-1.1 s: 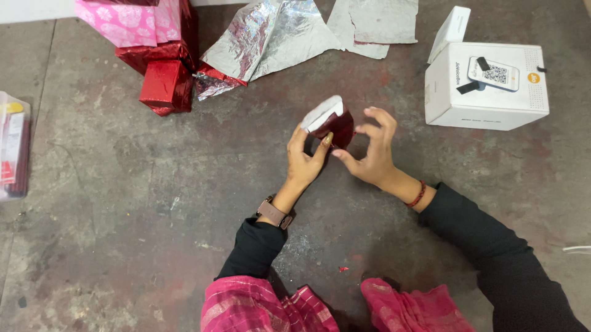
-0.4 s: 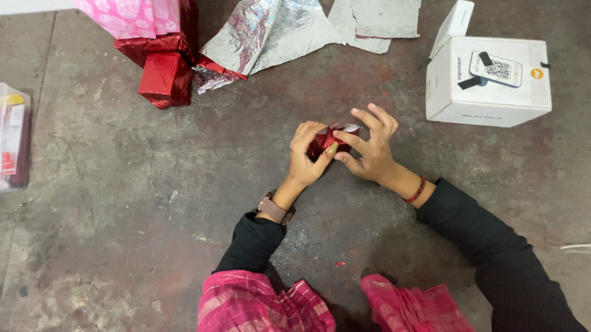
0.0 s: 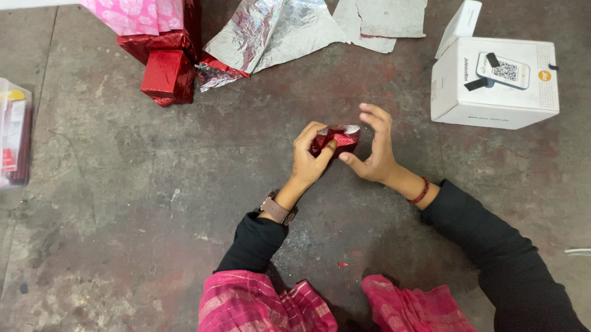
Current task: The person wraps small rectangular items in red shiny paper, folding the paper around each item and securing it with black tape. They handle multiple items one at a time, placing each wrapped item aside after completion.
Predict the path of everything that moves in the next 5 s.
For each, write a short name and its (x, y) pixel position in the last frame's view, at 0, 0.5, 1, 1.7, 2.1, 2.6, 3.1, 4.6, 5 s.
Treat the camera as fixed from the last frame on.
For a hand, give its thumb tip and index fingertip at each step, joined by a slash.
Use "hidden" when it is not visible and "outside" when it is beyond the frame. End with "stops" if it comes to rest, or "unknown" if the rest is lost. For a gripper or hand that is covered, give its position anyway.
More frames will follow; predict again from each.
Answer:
left hand: (332, 142)/(332, 133) (334, 143)/(333, 136) (339, 144)/(337, 133) (337, 144)/(336, 132) (340, 144)/(338, 133) (344, 143)/(339, 133) stops
right hand: (342, 154)/(363, 115) (347, 142)/(343, 133) (347, 141)/(344, 137) (353, 138)/(362, 138) (354, 140)/(364, 134) (353, 142)/(360, 141) (350, 153)/(347, 143) (358, 138)/(357, 134) (350, 140)/(345, 134)

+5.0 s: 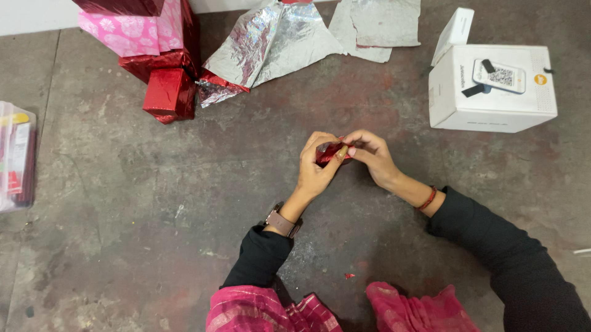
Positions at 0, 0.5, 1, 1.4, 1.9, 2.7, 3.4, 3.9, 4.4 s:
small piece of black tape: (549, 71) (549, 71) (549, 71) (549, 71) (549, 71) (549, 71) (549, 71) (452, 106) (367, 136)
left hand: (344, 151)/(339, 144) (325, 150)/(315, 131) (333, 154)/(330, 148) (327, 151)/(325, 138) (326, 148)/(330, 145) (333, 143)/(324, 130) (333, 144)/(322, 133) (338, 149)/(328, 137) (339, 149)/(331, 137)
right hand: (350, 149)/(345, 144) (353, 147)/(349, 144) (356, 145)/(353, 143) (353, 147)/(351, 145) (346, 154)/(346, 149) (347, 146)/(344, 144) (569, 53)/(568, 59) (546, 75)/(549, 71) (379, 128)/(373, 123)

